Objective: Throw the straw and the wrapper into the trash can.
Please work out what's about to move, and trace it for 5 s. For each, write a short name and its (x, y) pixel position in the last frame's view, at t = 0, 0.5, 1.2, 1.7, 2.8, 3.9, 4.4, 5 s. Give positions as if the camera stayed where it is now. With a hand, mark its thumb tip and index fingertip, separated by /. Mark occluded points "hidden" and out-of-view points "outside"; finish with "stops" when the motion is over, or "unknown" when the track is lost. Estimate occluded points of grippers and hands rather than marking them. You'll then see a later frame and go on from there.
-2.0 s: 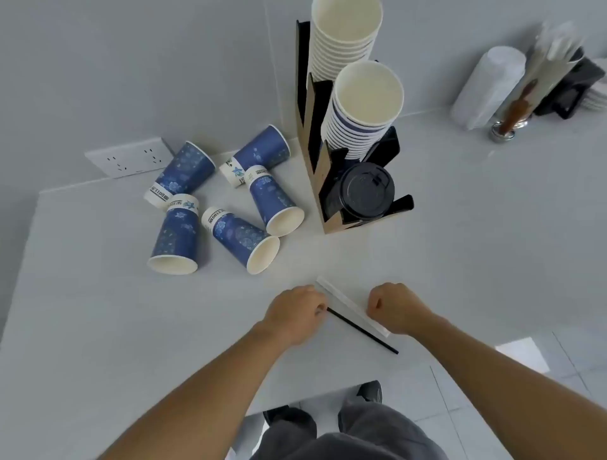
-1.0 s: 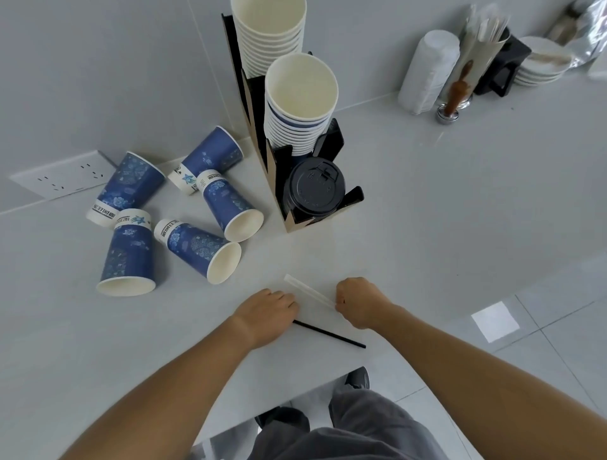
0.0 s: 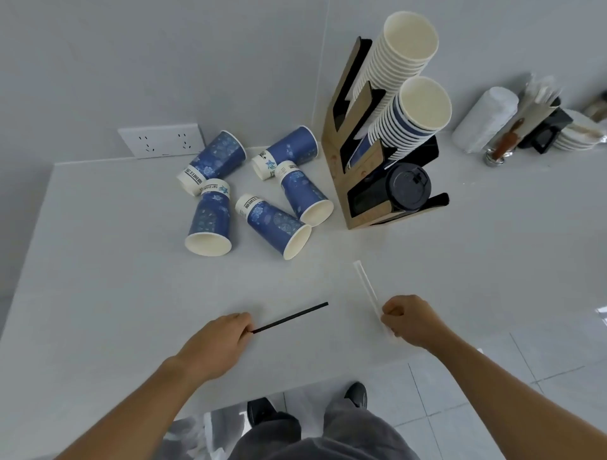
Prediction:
black straw: (288, 319) (247, 325) (177, 438) outside outside outside outside outside
white straw wrapper: (373, 298) (352, 305) (302, 364) outside outside outside outside hidden
left hand: (249, 329)/(245, 339) (218, 374)/(227, 368) outside outside outside outside outside outside
right hand: (387, 319)/(385, 322) (357, 330)/(355, 326) (317, 382)/(312, 380) outside outside (199, 454)/(190, 459) (196, 459)/(199, 451) (191, 456)/(195, 453)

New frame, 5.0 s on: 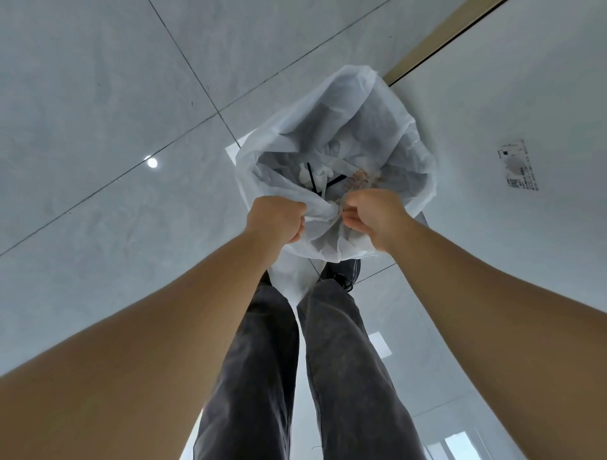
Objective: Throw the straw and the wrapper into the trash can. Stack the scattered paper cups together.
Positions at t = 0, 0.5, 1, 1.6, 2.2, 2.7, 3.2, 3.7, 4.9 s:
left hand: (302, 207)/(302, 213) (282, 221)/(284, 224) (140, 265)/(167, 258) unknown
right hand: (348, 205)/(344, 203) (368, 200)/(365, 199) (462, 257)/(433, 255) unknown

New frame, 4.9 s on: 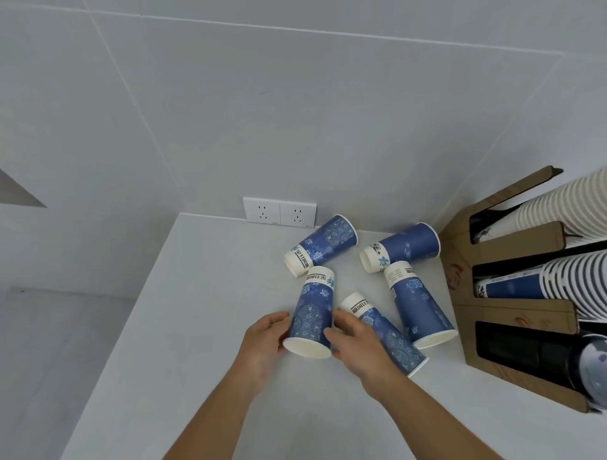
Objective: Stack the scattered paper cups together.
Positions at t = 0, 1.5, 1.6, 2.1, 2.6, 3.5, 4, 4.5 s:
blue paper cup: (312, 314) (349, 382) (350, 385) (349, 385) (348, 403) stops
blue paper cup: (387, 336) (387, 336) (387, 336) (387, 336) (387, 336) (382, 347) (380, 345) (377, 317)
left hand: (289, 323)/(292, 319) (322, 367)/(335, 377) (326, 368)/(336, 377) (326, 368)/(338, 381) (315, 332)/(325, 333) (362, 337)/(385, 312) (361, 345)/(379, 313) (370, 349)/(381, 305)
right hand: (324, 331)/(325, 311) (381, 381)/(378, 381) (383, 382)/(380, 382) (387, 381)/(377, 376) (432, 370)/(428, 366) (395, 365)/(410, 353) (404, 356)/(415, 344) (410, 323)/(408, 318)

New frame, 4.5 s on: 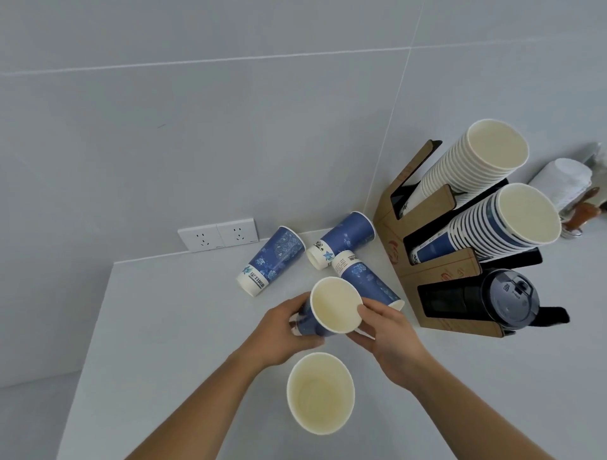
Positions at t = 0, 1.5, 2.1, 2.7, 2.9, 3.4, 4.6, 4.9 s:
blue paper cup: (327, 309) (325, 350) (326, 396) (319, 393) (331, 396) stops
left hand: (326, 341)/(326, 297) (294, 373)/(291, 322) (315, 435)/(286, 358) (312, 431)/(294, 371) (325, 431)/(301, 368) (308, 405)/(307, 369) (318, 313)/(323, 307) (342, 310)/(347, 315)
right hand: (355, 306)/(351, 301) (376, 305)/(349, 281) (359, 350)/(343, 347) (347, 368)/(329, 367) (346, 369)/(330, 360) (346, 372)/(334, 360) (394, 315)/(393, 300) (386, 295)/(385, 282)

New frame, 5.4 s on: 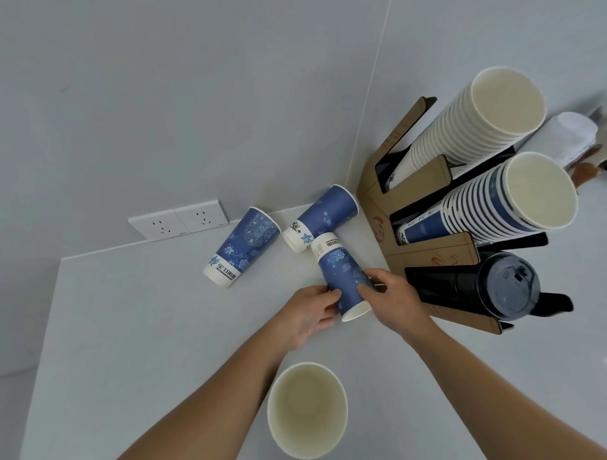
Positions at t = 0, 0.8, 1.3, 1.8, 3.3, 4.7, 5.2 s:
blue paper cup: (342, 277) (333, 278) (332, 266) (326, 310) (302, 419) (315, 404) (316, 391)
left hand: (340, 293)/(341, 290) (325, 296)/(324, 285) (309, 282)/(313, 267) (274, 315)/(283, 281) (191, 407)/(237, 403) (278, 415)/(273, 411) (279, 406)/(290, 404)
right hand: (360, 284)/(360, 272) (347, 283)/(349, 269) (353, 276)/(347, 245) (367, 286)/(348, 274) (376, 357)/(328, 364) (331, 372)/(328, 389) (329, 377)/(312, 378)

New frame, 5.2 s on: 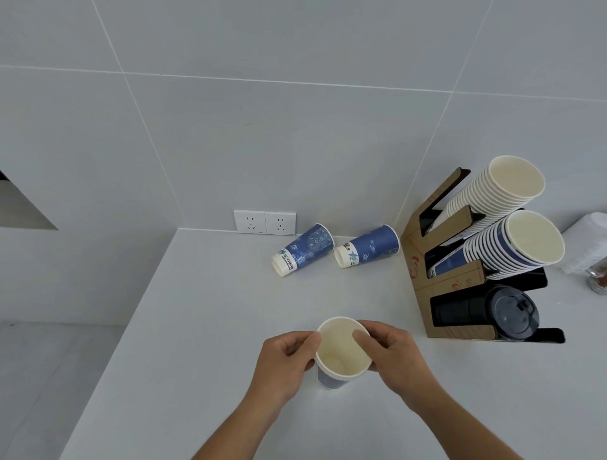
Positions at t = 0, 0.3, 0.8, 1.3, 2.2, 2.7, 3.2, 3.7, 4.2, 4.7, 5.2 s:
blue paper cup: (303, 248) (303, 248) (303, 248) (303, 248) (303, 248) (303, 244) (300, 243) (311, 222) (331, 221) (352, 265) (352, 313)
left hand: (317, 337)/(325, 338) (316, 323)/(324, 329) (316, 319)/(324, 326) (294, 308)/(305, 318) (273, 251)/(274, 251) (292, 247)/(290, 246) (293, 250)/(292, 250) (300, 229)/(298, 220) (312, 238)/(313, 207) (315, 246)/(331, 244) (316, 276)/(325, 283)
right hand: (356, 330)/(344, 324) (358, 330)/(347, 325) (361, 330)/(348, 326) (368, 307)/(358, 302) (310, 266)/(310, 269) (307, 256)/(305, 253) (308, 254)/(305, 251) (321, 235)/(318, 227) (358, 205)/(343, 214) (404, 223)/(374, 236) (383, 284)/(372, 278)

